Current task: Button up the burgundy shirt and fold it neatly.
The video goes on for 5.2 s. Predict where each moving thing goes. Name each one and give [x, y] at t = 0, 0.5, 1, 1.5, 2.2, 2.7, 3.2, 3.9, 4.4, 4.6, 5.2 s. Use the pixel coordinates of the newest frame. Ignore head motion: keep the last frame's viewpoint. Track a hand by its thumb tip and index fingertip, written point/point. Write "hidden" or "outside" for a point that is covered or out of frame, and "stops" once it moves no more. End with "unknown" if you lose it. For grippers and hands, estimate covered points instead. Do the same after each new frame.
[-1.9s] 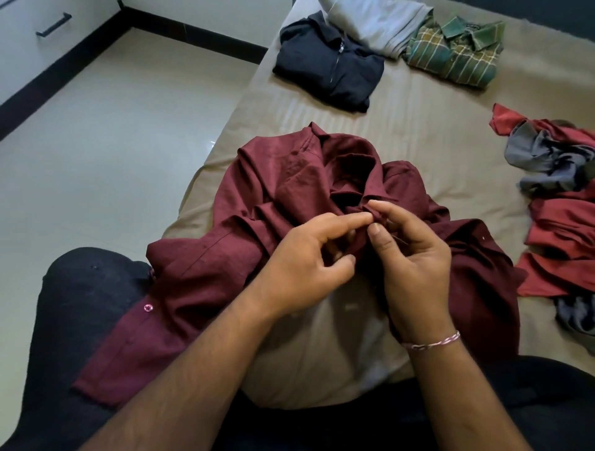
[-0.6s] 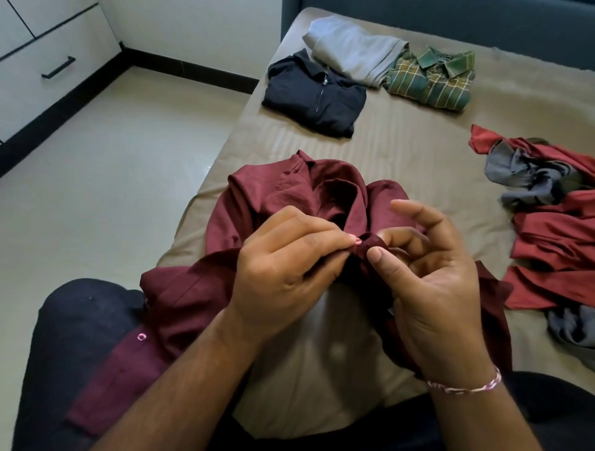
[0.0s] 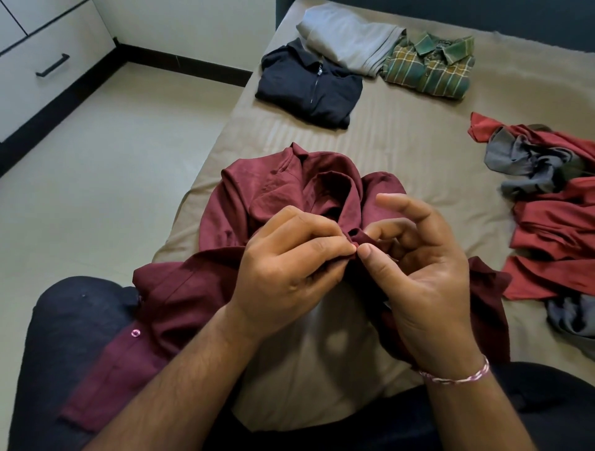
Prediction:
burgundy button-up shirt: [321, 206] [317, 211] [308, 213] [305, 210] [317, 212] [348, 220] [340, 279] [338, 208] [339, 209] [342, 209] [343, 217]
left hand: [343, 243]/[341, 240] [337, 263]/[339, 251] [328, 249]/[336, 239] [326, 242]/[327, 236] [311, 232]/[314, 229] [320, 182]/[322, 181] [344, 229]/[342, 223] [351, 239]/[341, 247] [345, 233]/[333, 245] [342, 229]/[327, 245] [337, 231]/[325, 246]
right hand: [359, 248]/[381, 202] [350, 260]/[349, 220] [338, 257]/[343, 235] [353, 246]/[347, 245] [376, 238]/[380, 247] [403, 206]/[392, 205] [377, 238]/[358, 224] [365, 252]/[365, 236] [362, 251]/[363, 243] [354, 253]/[360, 250] [346, 258]/[354, 256]

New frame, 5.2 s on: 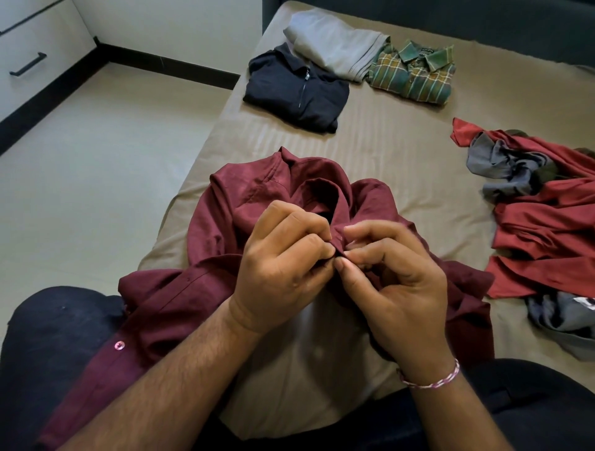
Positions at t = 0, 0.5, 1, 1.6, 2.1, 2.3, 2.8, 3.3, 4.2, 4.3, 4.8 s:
burgundy button-up shirt: [335, 221] [336, 222] [336, 227] [337, 227] [331, 225] [330, 226] [327, 222] [334, 254] [304, 237] [303, 233] [336, 230]
left hand: [329, 236]/[317, 250] [332, 246]/[332, 240] [327, 248]/[326, 245] [329, 252]/[333, 246] [329, 257]/[333, 253] [327, 262]/[329, 259] [325, 260]/[325, 261] [322, 237]/[322, 231] [220, 166]/[229, 142] [223, 156]/[225, 132] [325, 184]/[321, 173]
right hand: [338, 262]/[346, 260] [343, 263]/[348, 262] [344, 259]/[350, 262] [345, 266]/[349, 270] [341, 267]/[347, 271] [343, 269]/[351, 273] [341, 269]/[346, 273] [359, 240]/[358, 247] [397, 238]/[399, 243] [408, 224]/[401, 221] [367, 195]/[350, 181]

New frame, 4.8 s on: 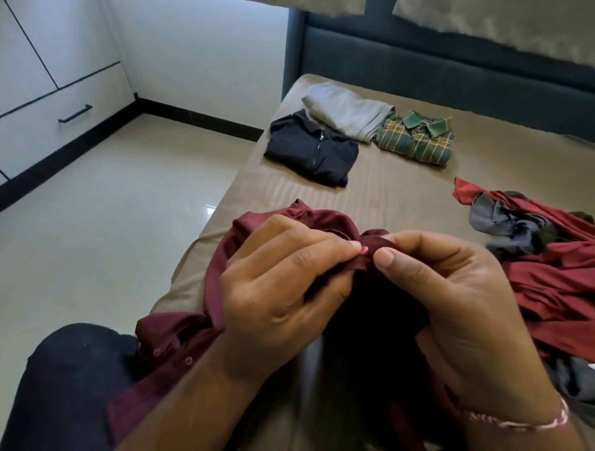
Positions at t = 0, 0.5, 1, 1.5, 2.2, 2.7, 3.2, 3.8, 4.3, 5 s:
burgundy button-up shirt: [358, 293] [363, 310] [364, 333] [357, 320] [351, 316] [348, 323] [331, 316] [313, 296] [317, 293] [319, 349]
left hand: [347, 250]/[344, 241] [355, 269]/[353, 259] [360, 293]/[355, 291] [358, 286]/[354, 275] [347, 276]/[341, 270] [344, 284]/[342, 280] [339, 283]/[335, 271] [261, 227]/[270, 220] [250, 205]/[253, 193] [329, 285]/[328, 276]
right hand: [387, 267]/[372, 253] [393, 277]/[382, 262] [372, 296]/[374, 283] [368, 288]/[368, 278] [361, 288]/[371, 283] [361, 286]/[369, 291] [361, 280]/[368, 280] [387, 295]/[390, 288] [393, 290]/[390, 280] [370, 306]/[377, 261]

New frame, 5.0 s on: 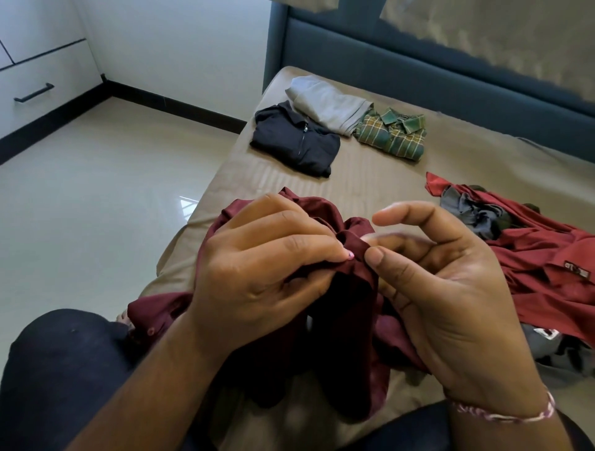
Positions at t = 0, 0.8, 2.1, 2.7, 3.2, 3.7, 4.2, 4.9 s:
burgundy button-up shirt: [330, 302] [324, 318] [325, 316] [294, 287] [300, 285] [298, 273] [295, 263] [301, 274]
left hand: [336, 250]/[334, 243] [339, 260]/[333, 261] [325, 250]/[325, 245] [269, 209]/[278, 215] [306, 243]/[308, 241] [251, 241]/[262, 236] [191, 170]/[189, 154] [302, 228]/[302, 215]
right hand: [376, 261]/[382, 224] [352, 264]/[356, 237] [343, 262]/[349, 240] [343, 253]/[339, 260] [353, 241]/[354, 253] [386, 236]/[382, 241] [355, 244]/[352, 238] [339, 230]/[334, 228]

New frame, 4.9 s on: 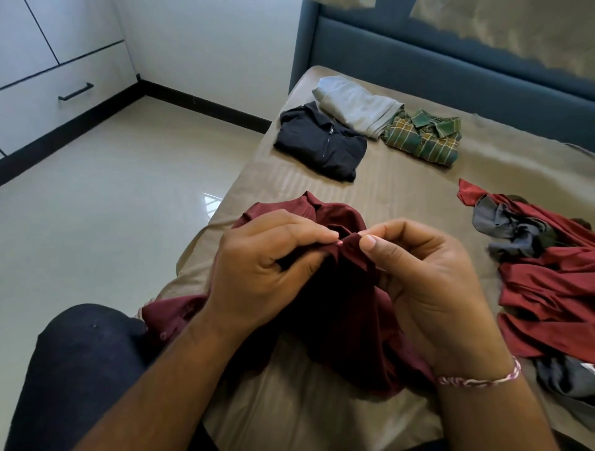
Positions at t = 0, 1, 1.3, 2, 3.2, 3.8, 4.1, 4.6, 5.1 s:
burgundy button-up shirt: [321, 293] [336, 314] [331, 309] [331, 312] [311, 294] [305, 284] [312, 286] [297, 312] [272, 295]
left hand: [324, 242]/[325, 228] [338, 266]/[333, 264] [335, 264]/[343, 247] [335, 255]/[323, 265] [302, 233]/[305, 236] [239, 202]/[250, 188] [269, 197]/[270, 179] [268, 200]/[273, 193] [177, 172]/[174, 161]
right hand: [365, 249]/[360, 245] [348, 267]/[348, 257] [348, 266]/[355, 254] [355, 264]/[372, 265] [333, 282]/[350, 257] [380, 254]/[376, 255] [411, 249]/[394, 252] [318, 298]/[308, 294] [317, 293]/[316, 288]

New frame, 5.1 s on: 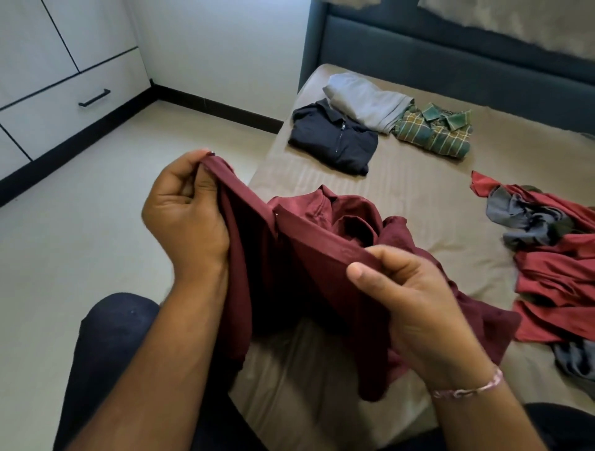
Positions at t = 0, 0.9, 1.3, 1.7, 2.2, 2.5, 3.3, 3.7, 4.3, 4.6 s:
burgundy button-up shirt: [302, 274] [341, 293] [341, 289] [344, 285] [335, 282] [327, 286] [335, 300] [332, 299] [314, 298] [321, 290]
left hand: [212, 164]/[209, 154] [355, 228]/[354, 223] [357, 239]/[355, 235] [361, 239]/[364, 225] [334, 240]/[336, 231] [312, 253]/[305, 244] [338, 248]/[342, 248] [297, 207]/[316, 203] [231, 209]/[231, 225] [261, 189]/[229, 201]
right hand: [346, 270]/[343, 268] [385, 232]/[373, 219] [373, 235]/[366, 220] [373, 234]/[371, 224] [375, 243]/[383, 246] [382, 271]/[385, 283] [359, 258]/[366, 245] [345, 251]/[353, 213] [412, 254]/[414, 257] [385, 172]/[393, 139]

